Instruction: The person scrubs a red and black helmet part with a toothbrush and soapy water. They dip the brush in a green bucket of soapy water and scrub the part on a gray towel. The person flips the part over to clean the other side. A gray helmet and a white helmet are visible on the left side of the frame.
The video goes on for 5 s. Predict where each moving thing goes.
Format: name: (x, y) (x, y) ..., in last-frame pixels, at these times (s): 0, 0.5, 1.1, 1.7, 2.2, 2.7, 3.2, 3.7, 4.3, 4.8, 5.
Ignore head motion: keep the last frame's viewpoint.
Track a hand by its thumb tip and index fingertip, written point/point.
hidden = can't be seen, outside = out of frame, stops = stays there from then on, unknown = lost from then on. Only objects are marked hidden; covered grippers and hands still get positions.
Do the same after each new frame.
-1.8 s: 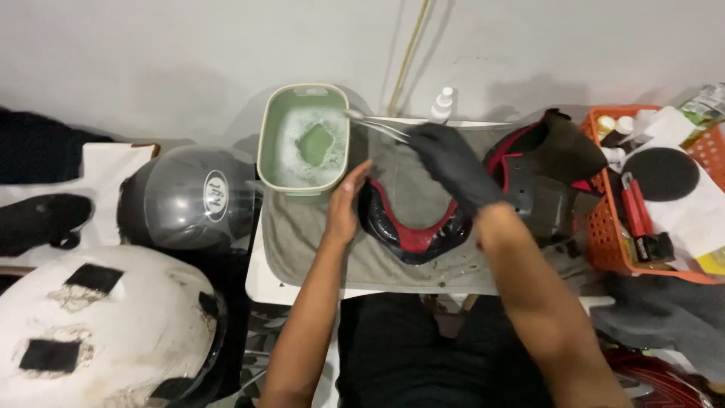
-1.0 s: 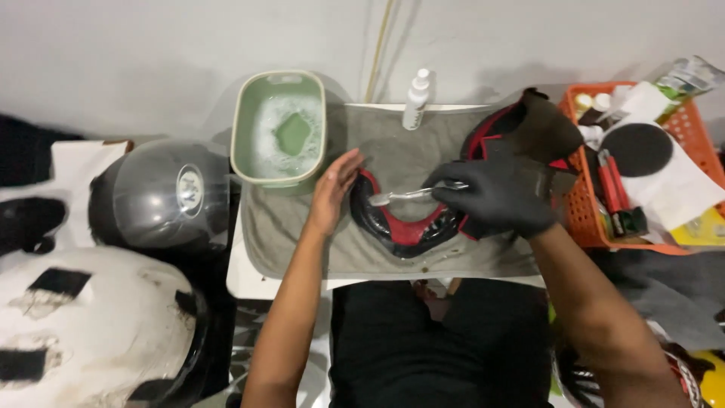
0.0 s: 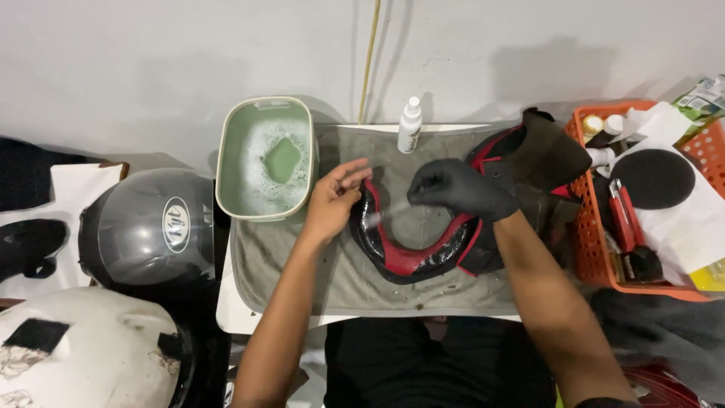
clear toothbrush: (397, 211) (404, 225) (398, 214) (399, 196) (398, 195) (396, 196) (393, 201) (394, 201) (410, 233) (409, 236) (405, 238)
right hand: (409, 206)/(409, 193) (411, 223)/(409, 213) (408, 212)/(407, 203) (408, 199)/(408, 191) (406, 199)/(407, 189) (404, 198)/(406, 191) (403, 204)/(403, 194) (403, 203)/(404, 196) (416, 228)/(413, 221) stops

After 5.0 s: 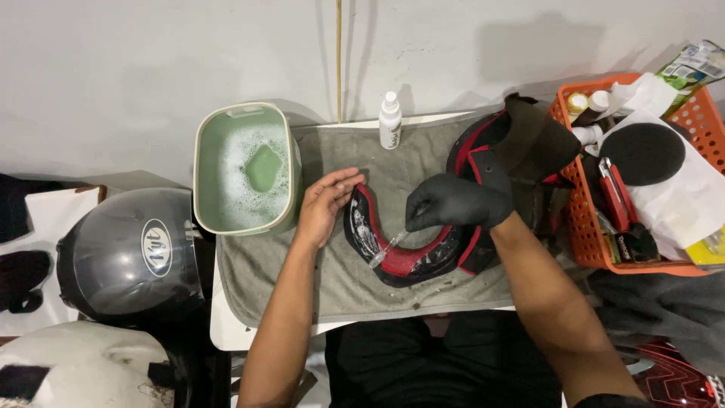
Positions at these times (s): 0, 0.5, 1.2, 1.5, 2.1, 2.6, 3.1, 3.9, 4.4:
clear toothbrush: (398, 238) (398, 235) (397, 238) (397, 242) (393, 206) (393, 201) (392, 193) (392, 194) (395, 208)
left hand: (343, 187)/(356, 169) (343, 187)/(356, 169) (342, 187)/(357, 168) (342, 187)/(356, 169) (343, 187)/(357, 169) (341, 187)/(353, 168) (338, 190)/(351, 170) (345, 202)/(353, 169) (348, 210)/(352, 169)
right hand: (406, 232)/(403, 223) (405, 232)/(402, 222) (403, 238)/(400, 227) (399, 239)/(395, 227) (397, 205)/(397, 199) (404, 200)/(402, 196) (401, 197)/(401, 192) (402, 194)/(404, 198) (405, 205)/(403, 202)

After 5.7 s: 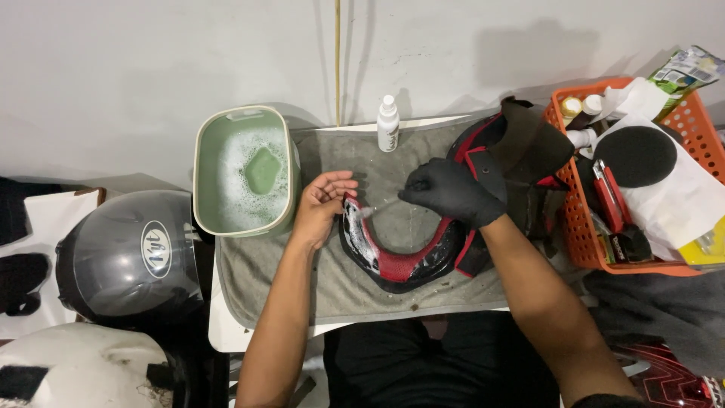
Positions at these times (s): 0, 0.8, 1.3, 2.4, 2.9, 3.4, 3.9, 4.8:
clear toothbrush: (393, 202) (394, 203) (392, 196) (388, 188) (387, 199) (387, 207) (388, 206) (387, 198)
right hand: (402, 198)/(408, 197) (404, 198)/(407, 193) (399, 193)/(405, 189) (401, 186)/(404, 180) (397, 193)/(401, 191) (394, 203)/(397, 195) (396, 203)/(402, 197) (399, 199)/(400, 192)

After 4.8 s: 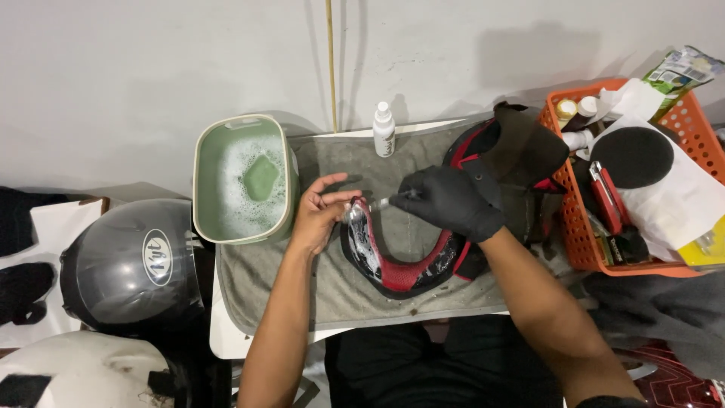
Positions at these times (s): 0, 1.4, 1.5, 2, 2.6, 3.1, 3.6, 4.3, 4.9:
clear toothbrush: (384, 203) (389, 246) (389, 241) (393, 235) (399, 210) (393, 201) (393, 193) (387, 228) (388, 213)
right hand: (396, 203)/(398, 196) (394, 245)/(395, 235) (396, 242)/(393, 234) (404, 233)/(401, 224) (413, 207)/(414, 202) (413, 198)/(416, 196) (413, 193)/(416, 192) (399, 232)/(393, 219) (394, 212)/(394, 199)

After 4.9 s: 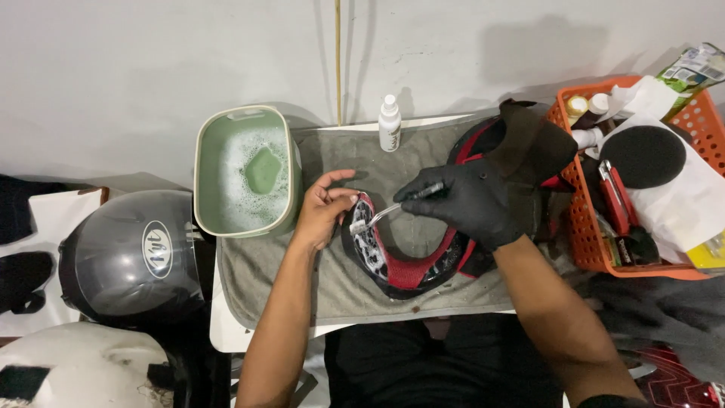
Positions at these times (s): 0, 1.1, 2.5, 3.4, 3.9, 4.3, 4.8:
clear toothbrush: (393, 209) (404, 234) (398, 215) (395, 182) (388, 216) (386, 211) (393, 216)
right hand: (399, 208)/(400, 195) (400, 218)/(399, 217) (400, 190)/(400, 193) (411, 165)/(407, 168) (392, 205)/(392, 212) (393, 195)/(391, 200) (396, 198)/(395, 204)

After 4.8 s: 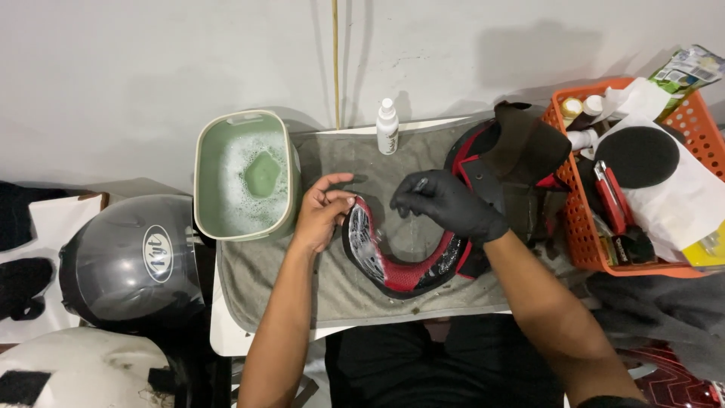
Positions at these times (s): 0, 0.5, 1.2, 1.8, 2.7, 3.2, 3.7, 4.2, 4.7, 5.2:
clear toothbrush: (391, 218) (400, 209) (394, 203) (400, 194) (389, 212) (386, 212) (383, 218) (386, 216) (395, 211) (397, 209)
right hand: (394, 200)/(393, 205) (402, 188)/(400, 193) (403, 176)/(403, 185) (407, 168)/(408, 175) (391, 196)/(390, 198) (392, 197)/(387, 198) (390, 202)/(387, 202) (391, 197)/(391, 199) (398, 189)/(397, 195) (401, 184)/(400, 188)

